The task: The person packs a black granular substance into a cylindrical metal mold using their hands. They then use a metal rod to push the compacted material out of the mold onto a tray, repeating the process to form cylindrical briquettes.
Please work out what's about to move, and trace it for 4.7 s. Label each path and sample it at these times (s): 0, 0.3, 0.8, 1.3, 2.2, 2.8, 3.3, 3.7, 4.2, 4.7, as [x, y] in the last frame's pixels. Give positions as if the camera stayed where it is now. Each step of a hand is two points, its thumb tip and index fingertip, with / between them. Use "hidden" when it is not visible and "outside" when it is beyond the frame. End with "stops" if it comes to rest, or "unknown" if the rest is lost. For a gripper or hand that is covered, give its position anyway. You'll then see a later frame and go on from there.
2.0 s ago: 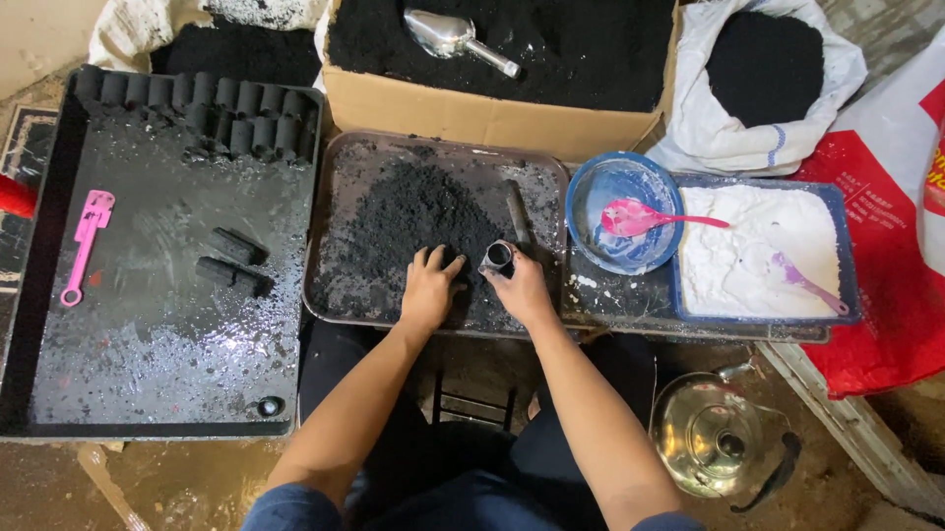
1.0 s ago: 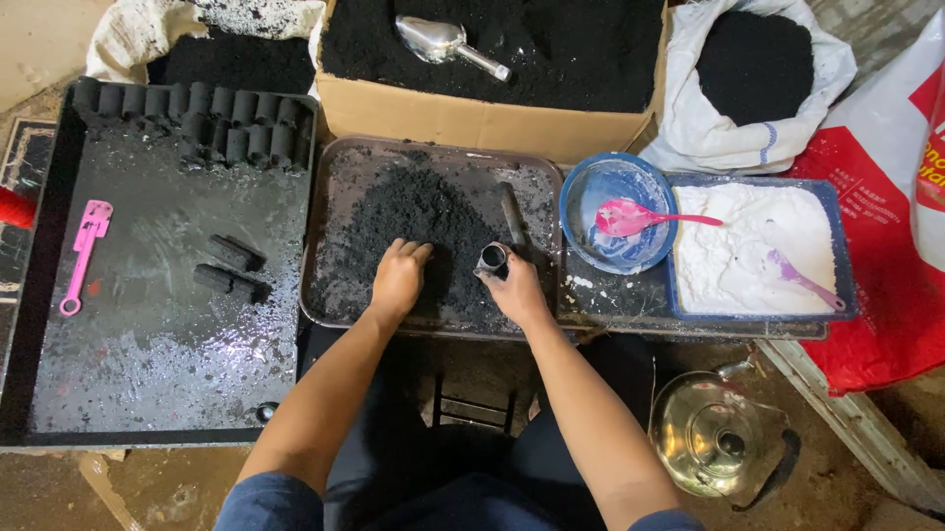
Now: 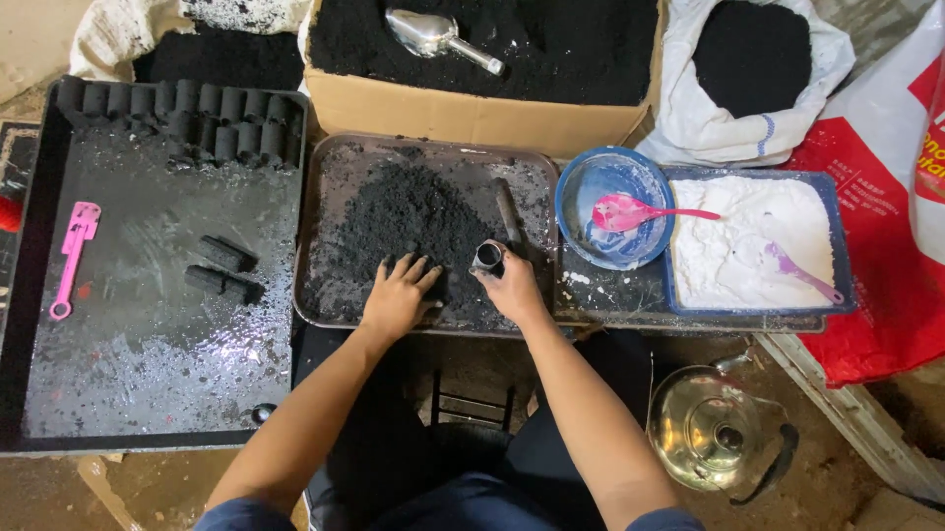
left hand: [430, 304]/[438, 272] [422, 301]/[430, 284] [426, 250]/[429, 242] [439, 232]/[452, 226] [475, 239]/[490, 240] [472, 240]/[485, 246] [478, 243]/[485, 249] [481, 248]/[486, 249] [481, 245]/[484, 250] [480, 242]/[492, 240]
right hand: [473, 274]/[483, 249] [473, 275]/[483, 248] [474, 275]/[482, 249] [476, 273]/[484, 247] [477, 271]/[484, 247] [479, 268]/[486, 250] [481, 268]/[487, 255] [483, 266]/[490, 261] [482, 266]/[491, 270] [480, 270]/[486, 252]

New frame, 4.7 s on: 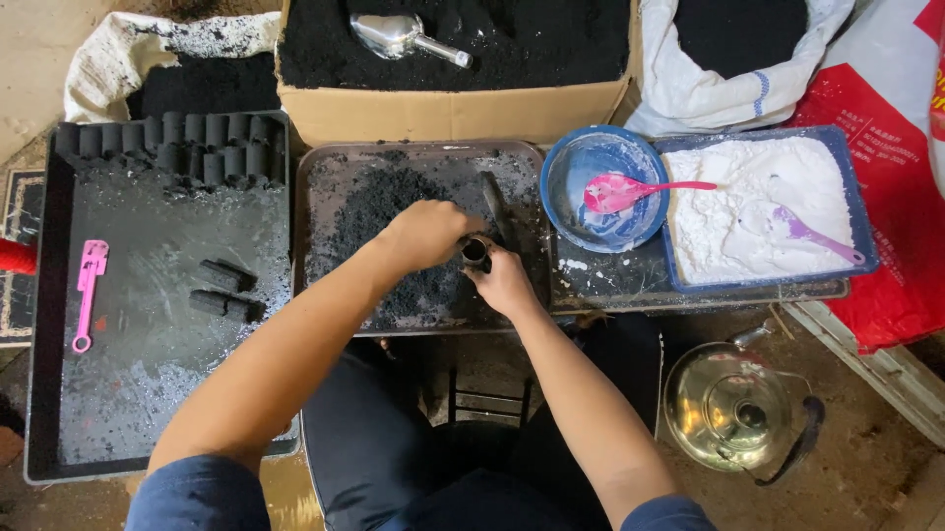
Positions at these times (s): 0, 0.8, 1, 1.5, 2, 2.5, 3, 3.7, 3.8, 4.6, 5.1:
left hand: [457, 241]/[470, 236] [429, 306]/[377, 282] [448, 298]/[400, 270] [424, 281]/[433, 274] [432, 237]/[447, 236] [465, 233]/[484, 233] [461, 238]/[480, 240] [463, 240]/[476, 241] [463, 239]/[476, 239] [465, 243]/[475, 244] [434, 243]/[449, 219]
right hand: [466, 267]/[472, 249] [460, 268]/[465, 243] [460, 269]/[465, 242] [460, 267]/[467, 243] [463, 269]/[468, 245] [465, 270]/[472, 244] [467, 266]/[476, 254] [465, 265]/[478, 269] [465, 264]/[478, 270] [467, 267]/[476, 261] [464, 269]/[469, 244]

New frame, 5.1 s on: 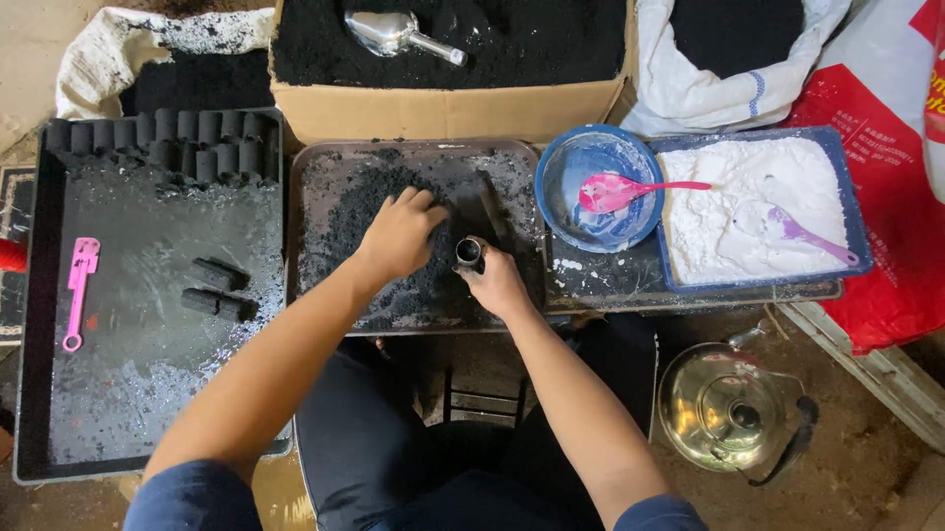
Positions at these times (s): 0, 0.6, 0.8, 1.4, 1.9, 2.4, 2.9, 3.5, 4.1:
left hand: [428, 241]/[443, 217] [444, 291]/[450, 263] [431, 303]/[438, 275] [409, 293]/[415, 290] [437, 242]/[456, 242] [458, 243]/[474, 248] [452, 236]/[476, 244] [452, 235]/[477, 239] [453, 244]/[489, 244]
right hand: [458, 268]/[463, 243] [458, 269]/[463, 244] [457, 268]/[462, 242] [455, 270]/[462, 243] [455, 270]/[460, 242] [459, 264]/[463, 253] [460, 264]/[468, 263] [459, 263]/[471, 269] [462, 262]/[477, 270]

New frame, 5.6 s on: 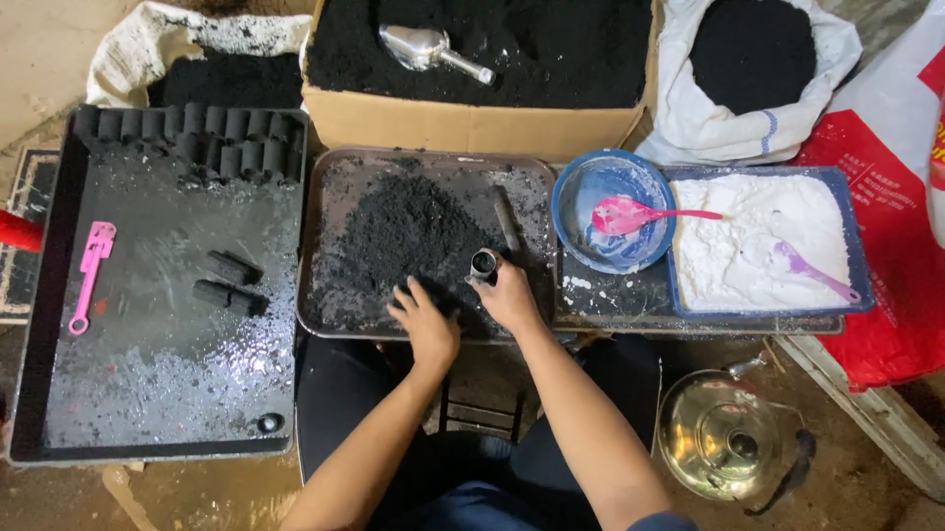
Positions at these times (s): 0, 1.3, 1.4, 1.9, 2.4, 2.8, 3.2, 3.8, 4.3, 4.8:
left hand: [457, 315]/[410, 283] [453, 273]/[465, 269] [463, 263]/[477, 258] [480, 258]/[501, 256] [478, 263]/[503, 255] [476, 258]/[488, 258] [475, 259]/[493, 256] [449, 295]/[461, 250] [441, 323]/[460, 291] [439, 311]/[443, 307]
right hand: [471, 280]/[477, 258] [471, 280]/[477, 254] [471, 278]/[476, 254] [474, 274]/[488, 280] [478, 273]/[494, 285] [475, 275]/[489, 280] [476, 275]/[487, 279] [473, 280]/[480, 256] stops

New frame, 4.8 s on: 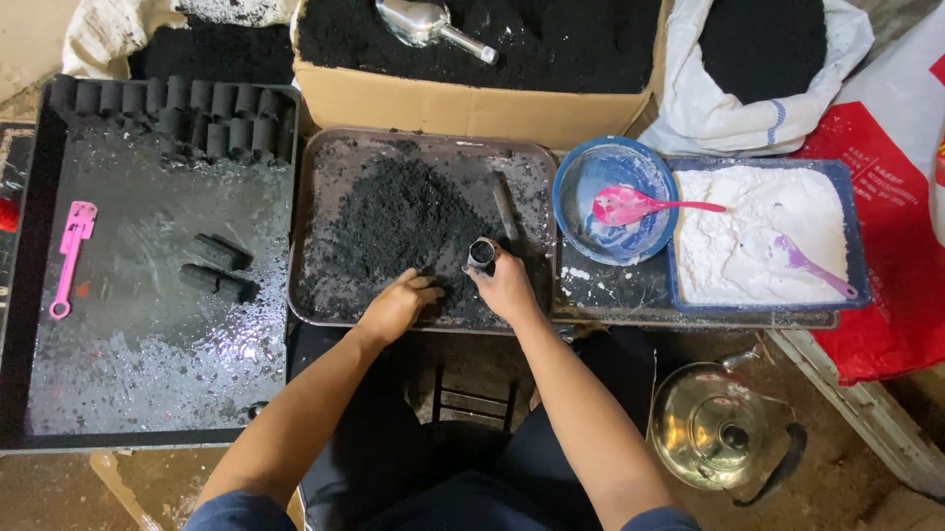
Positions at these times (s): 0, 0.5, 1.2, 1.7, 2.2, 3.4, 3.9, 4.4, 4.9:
left hand: [434, 300]/[439, 296] [438, 242]/[451, 238] [466, 243]/[488, 241] [469, 241]/[488, 249] [467, 241]/[494, 245] [476, 249]/[510, 234] [463, 276]/[476, 235] [471, 270]/[480, 238] [466, 276]/[473, 241]
right hand: [468, 271]/[473, 247] [468, 269]/[473, 245] [468, 263]/[475, 259] [471, 260]/[485, 274] [470, 262]/[482, 272] [471, 263]/[480, 262] [473, 270]/[477, 250] [477, 277]/[474, 254] [484, 239]/[481, 227]

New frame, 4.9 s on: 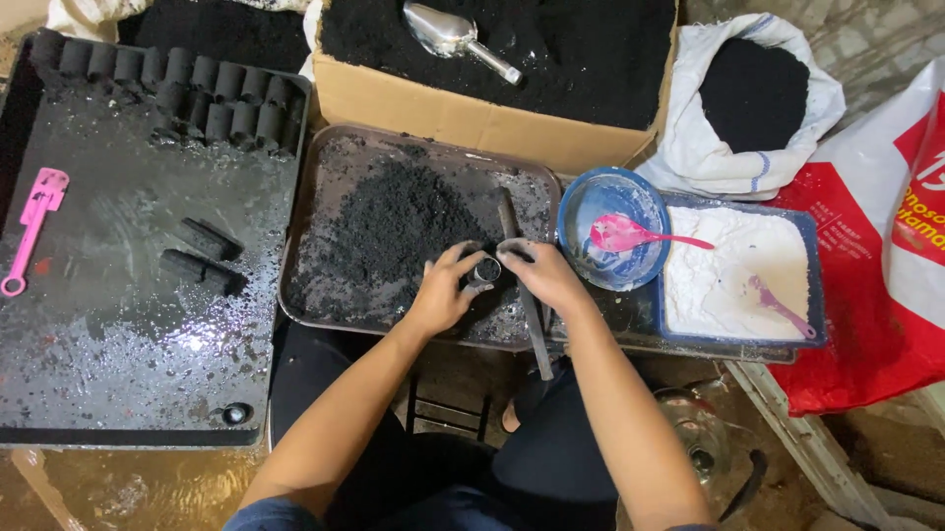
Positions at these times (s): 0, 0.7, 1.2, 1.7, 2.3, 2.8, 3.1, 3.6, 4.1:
right hand: [505, 257]/[499, 244] [487, 266]/[495, 250] [481, 275]/[497, 251] [492, 270]/[504, 261] [492, 270]/[500, 265] [495, 263]/[502, 260] [492, 264]/[497, 257] [497, 261]/[499, 259] [484, 254]/[494, 246]

